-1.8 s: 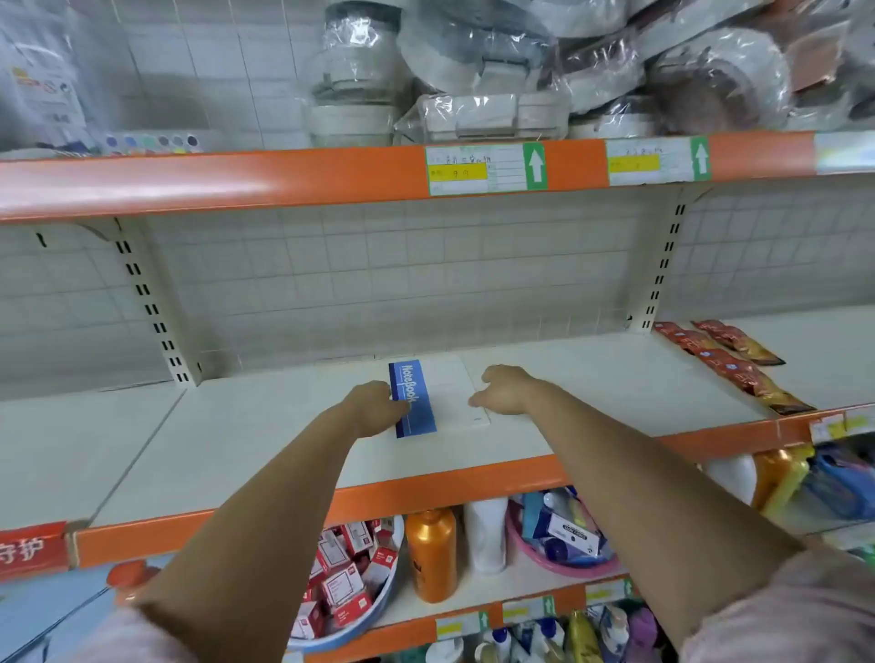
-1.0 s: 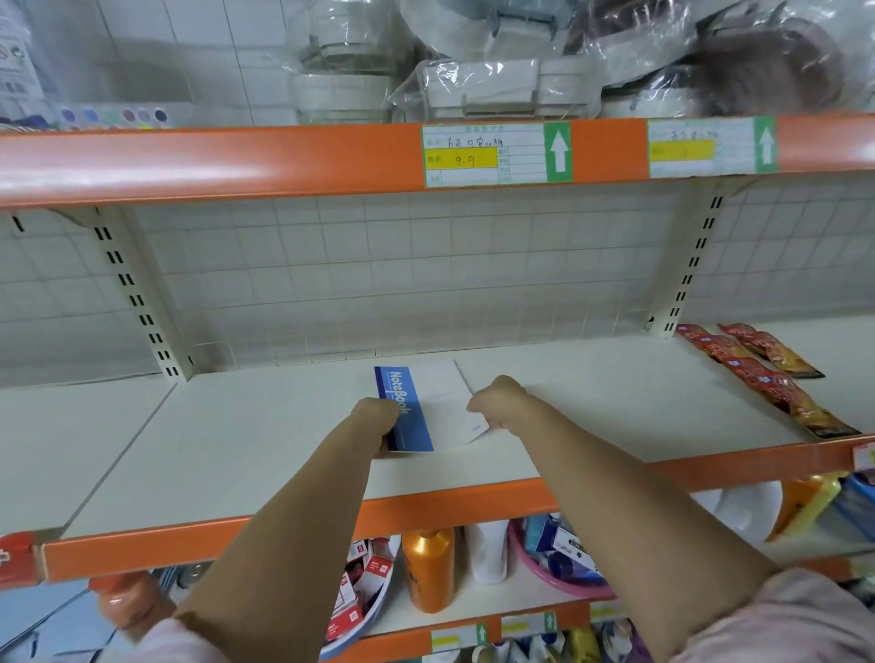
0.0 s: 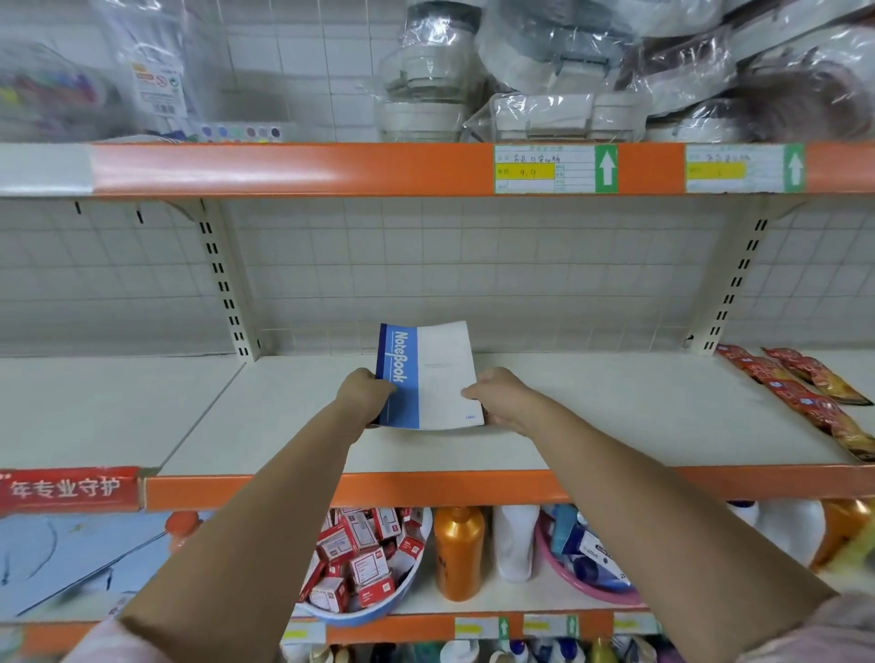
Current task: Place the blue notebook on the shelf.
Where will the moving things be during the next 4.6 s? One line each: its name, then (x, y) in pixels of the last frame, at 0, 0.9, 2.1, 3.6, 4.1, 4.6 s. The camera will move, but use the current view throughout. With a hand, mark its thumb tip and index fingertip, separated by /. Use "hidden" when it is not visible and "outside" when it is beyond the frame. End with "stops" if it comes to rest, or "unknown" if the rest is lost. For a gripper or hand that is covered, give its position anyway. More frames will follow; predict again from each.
blue and white notebook: (427, 376) (279, 389) outside outside outside outside
left hand: (389, 388)/(383, 385) (224, 423)/(224, 433) outside outside outside outside
right hand: (468, 396)/(463, 397) (333, 391)/(344, 395) outside outside outside outside

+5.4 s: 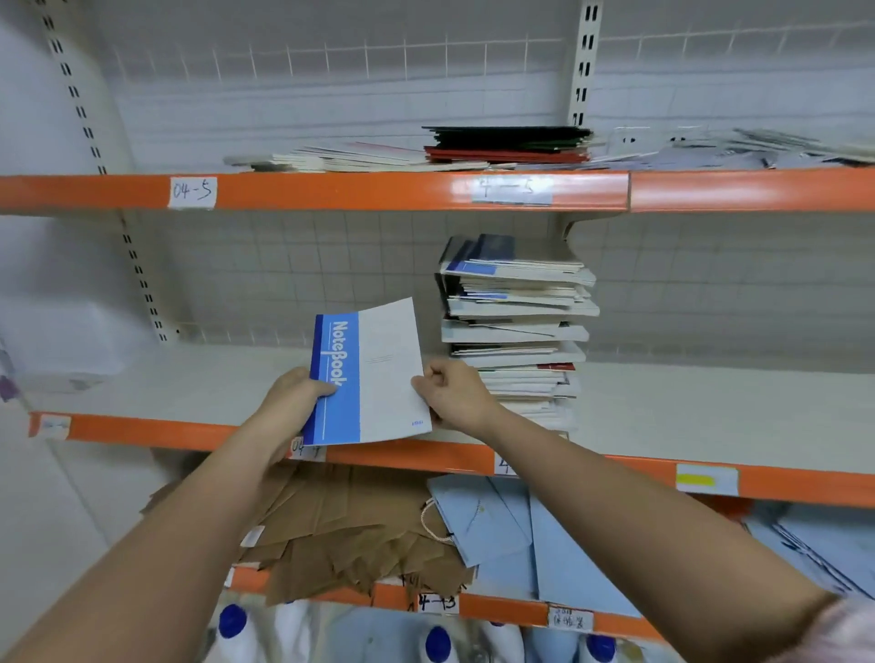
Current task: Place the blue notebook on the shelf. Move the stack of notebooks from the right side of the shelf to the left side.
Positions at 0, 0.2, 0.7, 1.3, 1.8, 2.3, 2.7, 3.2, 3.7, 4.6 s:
blue and white notebook: (366, 375) (368, 364) (375, 354) (360, 378) (378, 392) stops
left hand: (335, 382)/(331, 379) (336, 369)/(332, 366) (343, 355)/(340, 350) (335, 386)/(331, 375) (362, 405)/(351, 384) (365, 419)/(365, 390) (365, 419)/(363, 391) (363, 377)/(356, 370) (385, 261)/(391, 275) (461, 256)/(444, 264)
right hand: (416, 379)/(431, 390) (416, 367)/(422, 381) (416, 356)/(426, 370) (385, 394)/(395, 385) (401, 409)/(411, 400) (374, 416)/(388, 390) (376, 415)/(382, 391) (368, 378)/(376, 362) (371, 261)/(383, 264) (544, 251)/(573, 262)

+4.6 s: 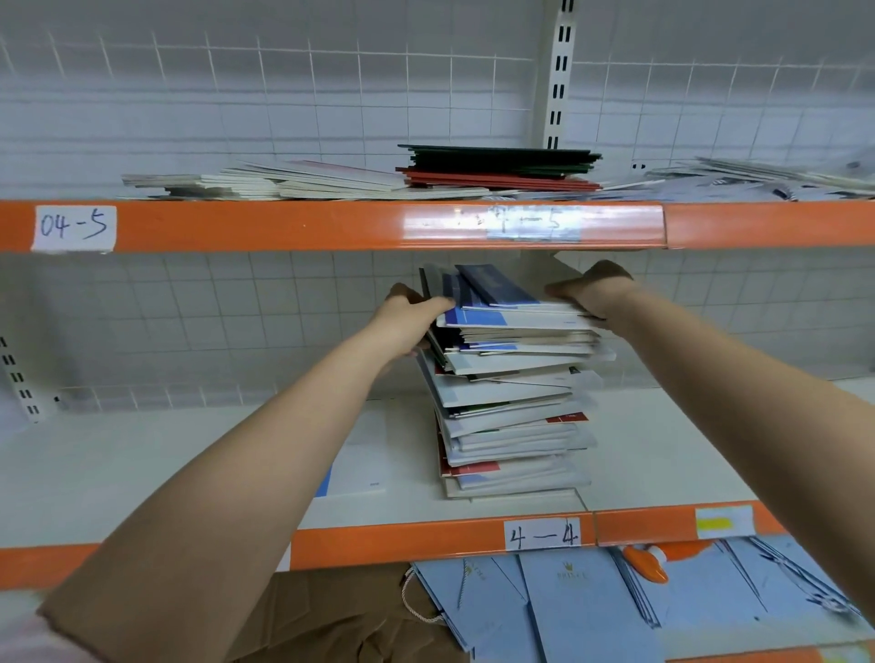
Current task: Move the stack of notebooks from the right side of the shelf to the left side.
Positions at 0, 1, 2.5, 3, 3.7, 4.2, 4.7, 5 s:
blue and white notebook: (520, 287) (347, 319) (338, 469) (338, 469) hidden hidden hidden hidden
blue and white notebook: hidden (505, 291) (466, 293) (323, 351) (338, 449) (342, 451) (281, 488) (281, 488)
blue and white notebook: hidden hidden hidden (504, 290) (504, 290) (504, 286) (458, 290) (403, 303)
left hand: (452, 296)/(428, 305) (303, 339)/(310, 328) (414, 292)/(426, 320) (286, 367)/(291, 356) (304, 460)/(299, 456) (314, 459)/(282, 459) (409, 291)/(426, 311) (364, 319)/(364, 312)
right hand: (541, 286)/(570, 295) (524, 285)/(550, 305) (539, 294)/(532, 306) (525, 291)/(573, 310) (501, 295)/(545, 303) (560, 292)/(566, 296) (541, 283)/(539, 291) (513, 294)/(545, 305)

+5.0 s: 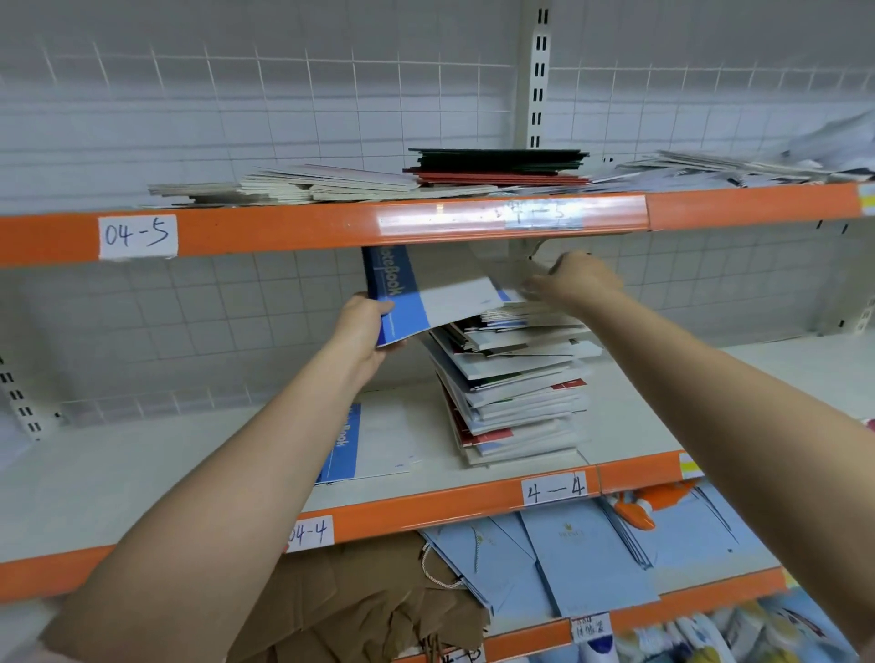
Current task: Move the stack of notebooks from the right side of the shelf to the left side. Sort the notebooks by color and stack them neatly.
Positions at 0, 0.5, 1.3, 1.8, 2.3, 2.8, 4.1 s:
blue and white notebook: (428, 291) (359, 407) (369, 434) (369, 434) hidden hidden hidden
blue and white notebook: hidden (505, 282) (453, 285) (365, 330) (364, 431) (372, 435) (361, 443)
pale notebook with landscape photo: hidden hidden hidden (496, 280) (496, 280) (518, 280) (640, 399)
left hand: (389, 309)/(388, 303) (325, 417)/(330, 411) (417, 293)/(425, 302) (330, 355)/(333, 343) (335, 439)/(331, 437) (358, 399)/(347, 417) (443, 294)/(445, 295)
right hand: (521, 278)/(549, 286) (517, 294)/(558, 299) (504, 280)/(498, 293) (547, 274)/(576, 280) (539, 282)/(579, 288) (594, 276)/(586, 284) (697, 408)/(700, 397)

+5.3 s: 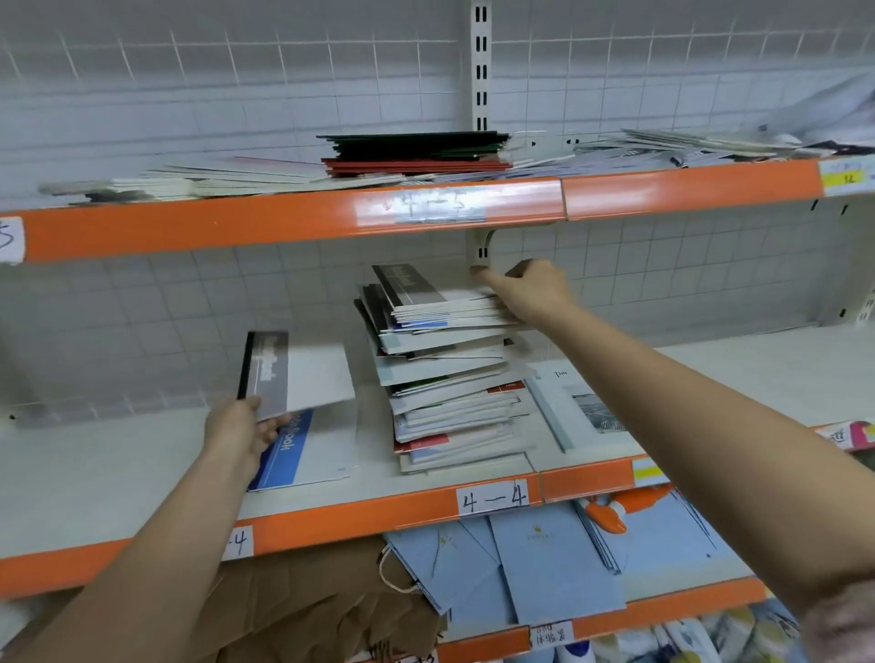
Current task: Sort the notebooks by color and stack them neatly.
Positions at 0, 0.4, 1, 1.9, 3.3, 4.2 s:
gray and white notebook: (295, 372) (321, 434) (312, 434) (304, 466) hidden hidden
gray and white notebook: (437, 283) (437, 283) (441, 277) (297, 409) (289, 440) hidden
gray and white notebook: hidden hidden hidden (435, 285) (290, 324) (297, 438)
gray and white notebook: hidden hidden hidden hidden (426, 287) (411, 273)
left hand: (256, 406)/(261, 398) (278, 463)/(282, 456) (289, 404)/(271, 424) (262, 413)/(266, 409) (256, 351)/(258, 337) (297, 363)/(299, 386)
right hand: (471, 265)/(507, 296) (458, 282)/(502, 296) (506, 267)/(509, 283) (457, 288)/(501, 291) (438, 287)/(490, 298) (477, 267)/(469, 274)

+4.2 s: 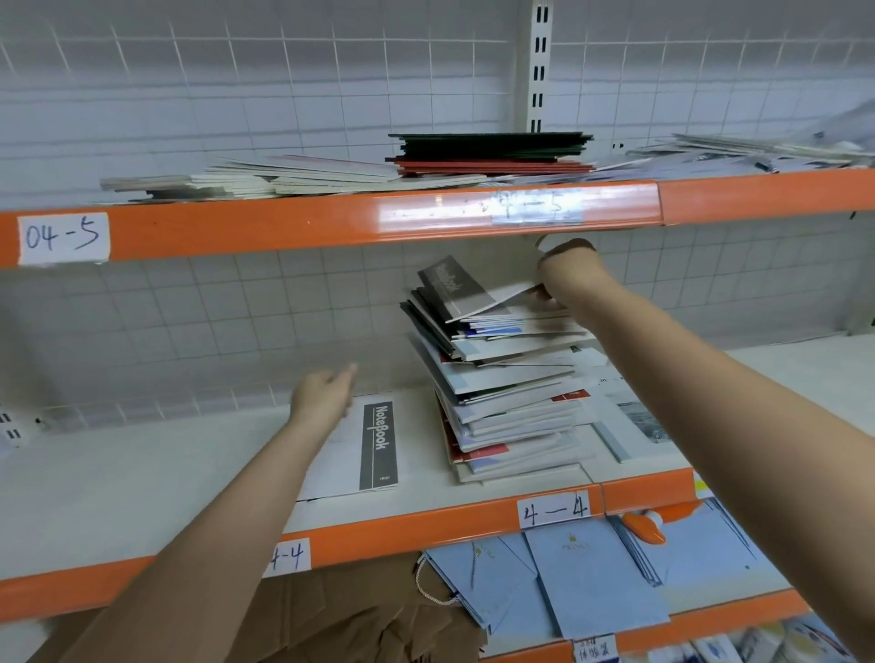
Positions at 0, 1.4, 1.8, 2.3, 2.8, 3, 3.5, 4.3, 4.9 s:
gray and white notebook: (481, 278) (352, 443) (353, 453) (353, 453) hidden hidden hidden hidden hidden
gray and white notebook: hidden (505, 290) (445, 281) (342, 375) (358, 441) (364, 444) (364, 444) hidden hidden
gray and white notebook: hidden hidden hidden (499, 293) (499, 293) (504, 283) (398, 298) (361, 439) (367, 443)
blue and white notebook: hidden hidden hidden hidden hidden hidden (500, 295) (500, 295) (468, 290)
left hand: (351, 368)/(354, 391) (320, 429)/(299, 439) (403, 293)/(416, 302) (299, 399)/(306, 395) (328, 433)/(309, 438) (363, 351)/(372, 368) (359, 329)/(359, 318) (328, 450)/(296, 449) (402, 295)/(422, 311)
right hand: (546, 272)/(537, 279) (580, 283)/(584, 290) (512, 268)/(501, 277) (515, 298)/(564, 301) (559, 288)/(566, 293) (560, 269)/(559, 285) (511, 269)/(528, 289) (510, 302)/(557, 300) (531, 274)/(527, 281)

